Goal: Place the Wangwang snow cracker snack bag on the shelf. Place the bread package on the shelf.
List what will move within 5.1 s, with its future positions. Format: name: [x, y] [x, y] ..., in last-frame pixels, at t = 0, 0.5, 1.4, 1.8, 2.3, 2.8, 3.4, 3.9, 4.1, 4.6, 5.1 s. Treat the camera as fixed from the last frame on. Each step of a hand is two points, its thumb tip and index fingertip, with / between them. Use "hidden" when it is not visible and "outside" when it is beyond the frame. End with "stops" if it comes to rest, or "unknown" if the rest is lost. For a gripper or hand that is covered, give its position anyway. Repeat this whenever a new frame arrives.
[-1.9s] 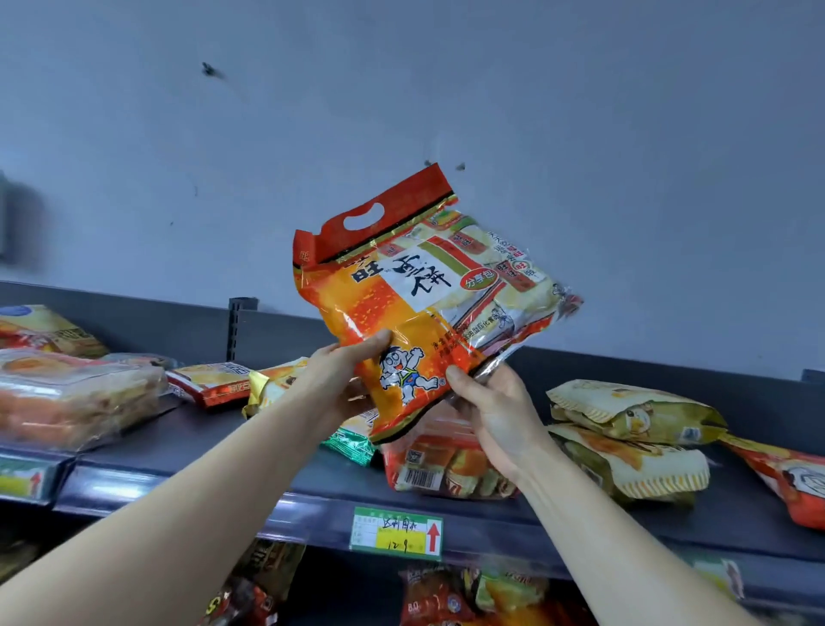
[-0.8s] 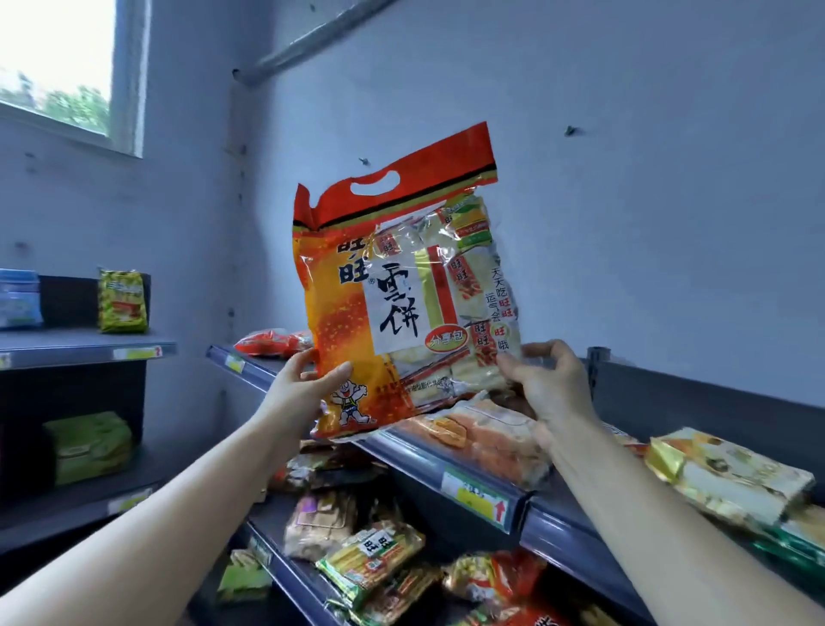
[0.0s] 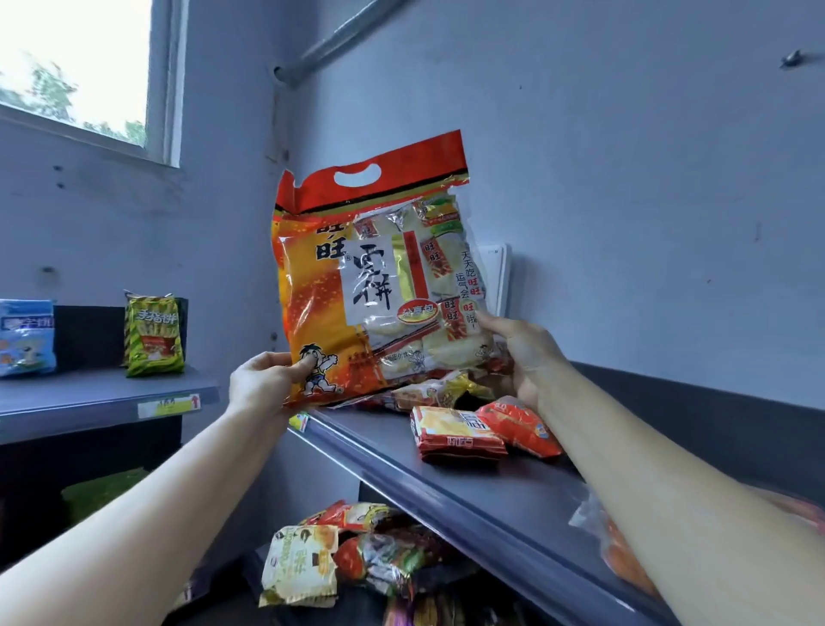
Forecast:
orange Wangwang snow cracker bag: [380, 278] [376, 284] [421, 318] [459, 339] [461, 377] [459, 369] [452, 349] [452, 349] hidden hidden hidden
Daliyuan pie bag with gold tied top: [425, 392] [425, 392] [456, 335] [481, 325] [471, 332] [449, 329] [451, 337] [649, 349] outside hidden hidden
left hand: [317, 359]/[305, 361] [307, 325]/[301, 329] [329, 325]/[322, 328] [361, 333]/[353, 335] [386, 372]/[370, 350] [394, 375]/[368, 333] [424, 321]/[437, 319] [594, 329]/[589, 331] [751, 366]/[733, 376] outside outside
right hand: [465, 308]/[471, 321] [455, 351]/[450, 358] [481, 292]/[473, 289] [516, 283]/[507, 280] [501, 285]/[491, 286] [487, 281]/[476, 283] [485, 279]/[476, 280] [699, 366]/[772, 335] outside unknown

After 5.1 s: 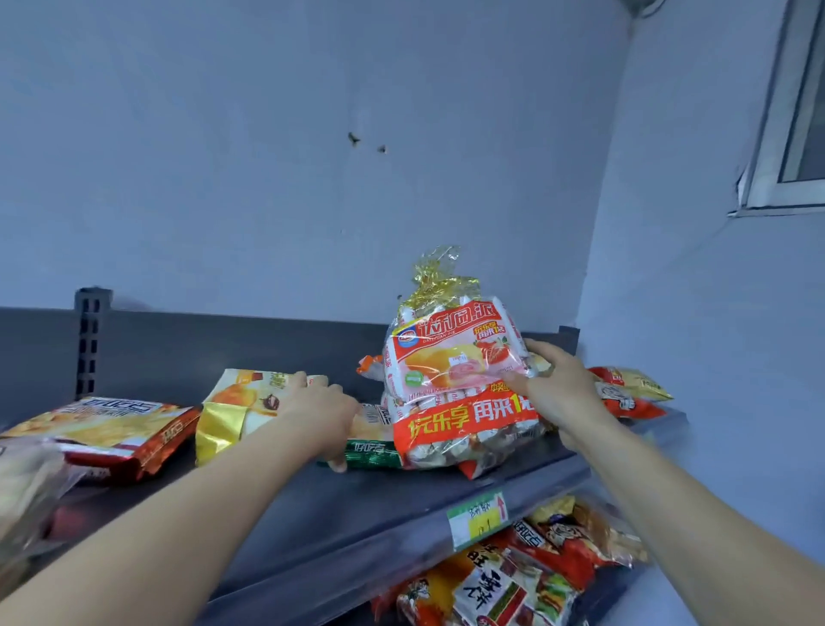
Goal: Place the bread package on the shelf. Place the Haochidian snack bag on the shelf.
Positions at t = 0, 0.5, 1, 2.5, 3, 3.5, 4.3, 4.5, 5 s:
Daliyuan pie bag with gold tied top: [458, 374] [458, 376] [427, 412] [438, 433] stops
green Haochidian biscuit pack: [369, 439] [364, 369] [444, 320] outside outside outside outside outside hidden
orange Wangwang snow cracker bag: [483, 591] [483, 591] [483, 591] [483, 591] [483, 591] [485, 603] [553, 584] outside outside
left hand: [339, 461]/[340, 420] [311, 356]/[307, 353] [343, 329]/[339, 343] outside outside outside outside outside outside
right hand: [495, 370]/[515, 343] [491, 375]/[490, 373] [449, 377]/[458, 375] outside [539, 620]/[541, 621] [532, 591]/[537, 614] [583, 542]/[607, 577] [625, 575]/[647, 604] outside

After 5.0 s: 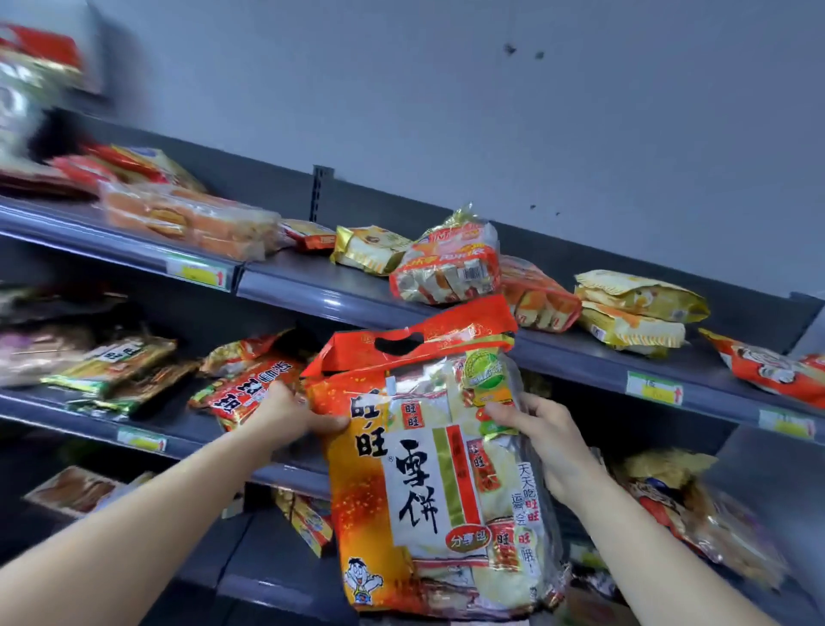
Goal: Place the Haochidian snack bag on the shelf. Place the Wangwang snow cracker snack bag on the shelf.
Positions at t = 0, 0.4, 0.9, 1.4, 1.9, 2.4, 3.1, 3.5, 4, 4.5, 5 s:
orange Wangwang snow cracker bag: [432, 465] [309, 358] outside outside outside outside outside outside outside stops
red bean bread packet: hidden outside outside outside outside outside outside outside outside [33, 92] [150, 197]
left hand: [355, 421]/[303, 397] [225, 399]/[206, 371] outside outside outside outside outside outside outside outside [96, 138]/[107, 146]
right hand: [481, 413]/[481, 407] [375, 283]/[373, 279] [48, 232]/[95, 207] outside [2, 43]/[31, 50] [17, 67]/[40, 71] outside outside outside [22, 122]/[52, 111] [148, 225]/[170, 196]

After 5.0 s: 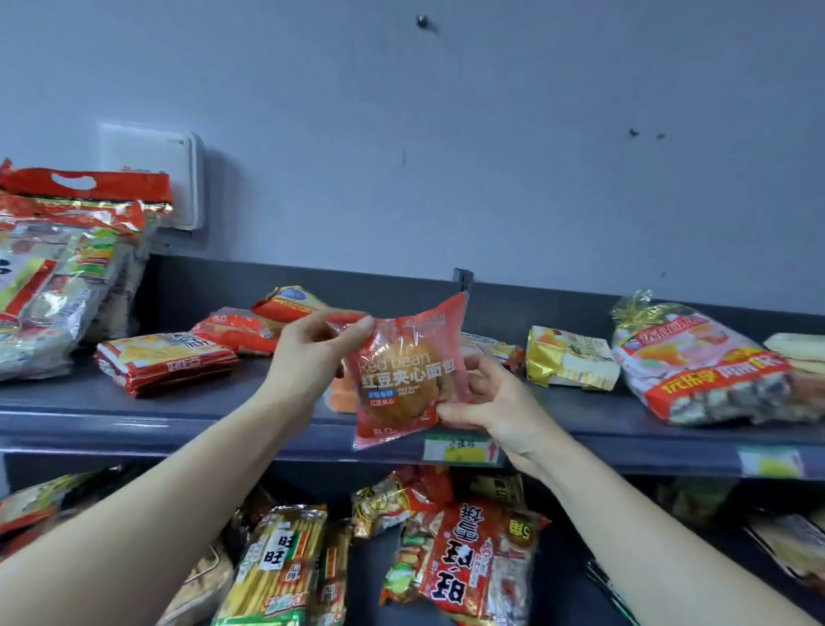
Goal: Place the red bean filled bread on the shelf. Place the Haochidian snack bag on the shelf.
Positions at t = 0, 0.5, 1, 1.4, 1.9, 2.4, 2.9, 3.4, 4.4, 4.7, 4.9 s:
red bean bread packet: [406, 372] [750, 514] outside outside outside outside outside [823, 578] [821, 591] stops
red Haochidian biscuit pack: hidden hidden outside outside outside [822, 545] [782, 530] [789, 520] [797, 522] [798, 551] [765, 551]
left hand: [371, 320]/[371, 324] [680, 461]/[694, 485] [791, 556]/[808, 566] [772, 537]/[777, 533] [797, 538]/[792, 536] [817, 566]/[810, 569] [760, 532]/[751, 533] [768, 526]/[773, 527] outside/[808, 545] [789, 548]/[764, 533] [751, 557]/[766, 570]
right hand: [434, 415]/[442, 369] outside/[801, 525] outside outside outside outside outside outside outside/[809, 511] [820, 526]/outside [793, 513]/[784, 499]

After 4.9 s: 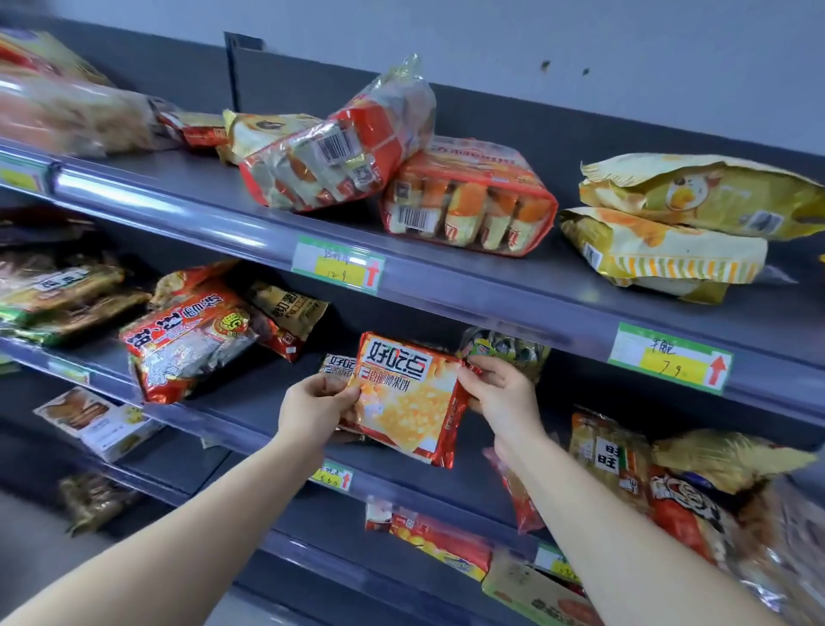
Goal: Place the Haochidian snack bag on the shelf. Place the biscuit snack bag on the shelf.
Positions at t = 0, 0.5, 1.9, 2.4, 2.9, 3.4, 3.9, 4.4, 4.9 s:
red Haochidian biscuit pack: [406, 398] [360, 362] [361, 350] stops
red bean bread packet: [425, 366] [425, 366] [457, 398] [518, 398] [537, 404] [537, 425] [523, 427] [513, 421] [543, 426]
green and gold Wangwang biscuit stick bag: [610, 458] [610, 458] [610, 458] [610, 458] [610, 458] [604, 466] [612, 457] [600, 434] [455, 431]
left hand: [358, 388]/[348, 399] [324, 345]/[315, 349] [376, 348]/[357, 340] [513, 415]/[498, 422] [511, 410]/[516, 412] [519, 414]/[521, 416] [513, 428]/[516, 435] [535, 411]/[527, 447] [426, 441]/[411, 448]
right hand: [457, 371]/[464, 356] [414, 367]/[417, 369] [505, 398]/[498, 394] [583, 417]/[580, 419] [625, 452]/[620, 441] [625, 485]/[626, 487] [646, 462]/[638, 460] [638, 421]/[636, 424] [494, 412]/[492, 416]

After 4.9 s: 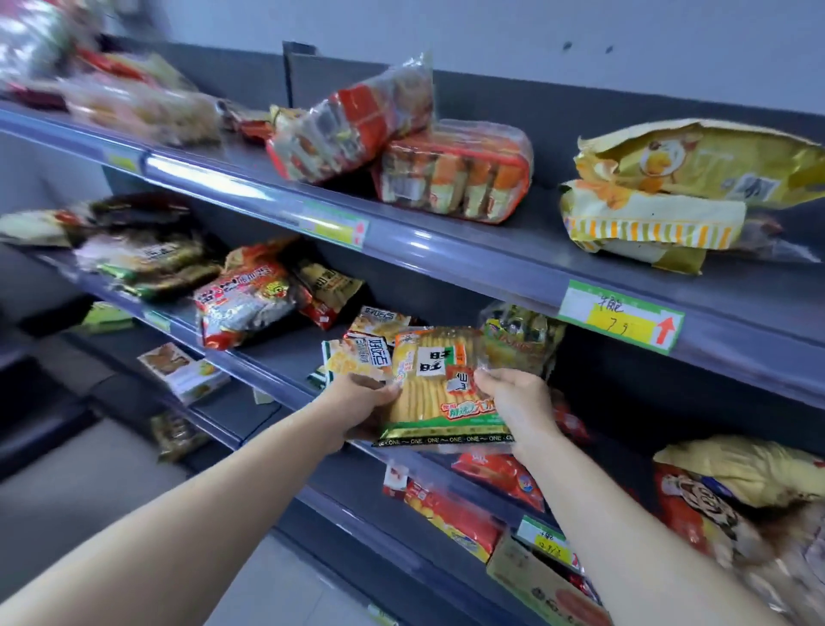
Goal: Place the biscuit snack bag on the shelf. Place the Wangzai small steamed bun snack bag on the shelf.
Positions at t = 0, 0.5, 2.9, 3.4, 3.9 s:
green and gold Wangwang biscuit stick bag: [438, 387] [218, 319] [157, 250] [157, 250] hidden
red Wangzai small steamed bun bag: [258, 253] [258, 253] hidden [292, 327] [369, 391]
left hand: [405, 388]/[394, 395] [168, 338]/[161, 336] [160, 213]/[183, 226] [195, 277]/[203, 274] [248, 338]/[256, 334]
right hand: [471, 371]/[470, 376] [257, 332]/[249, 319] unknown

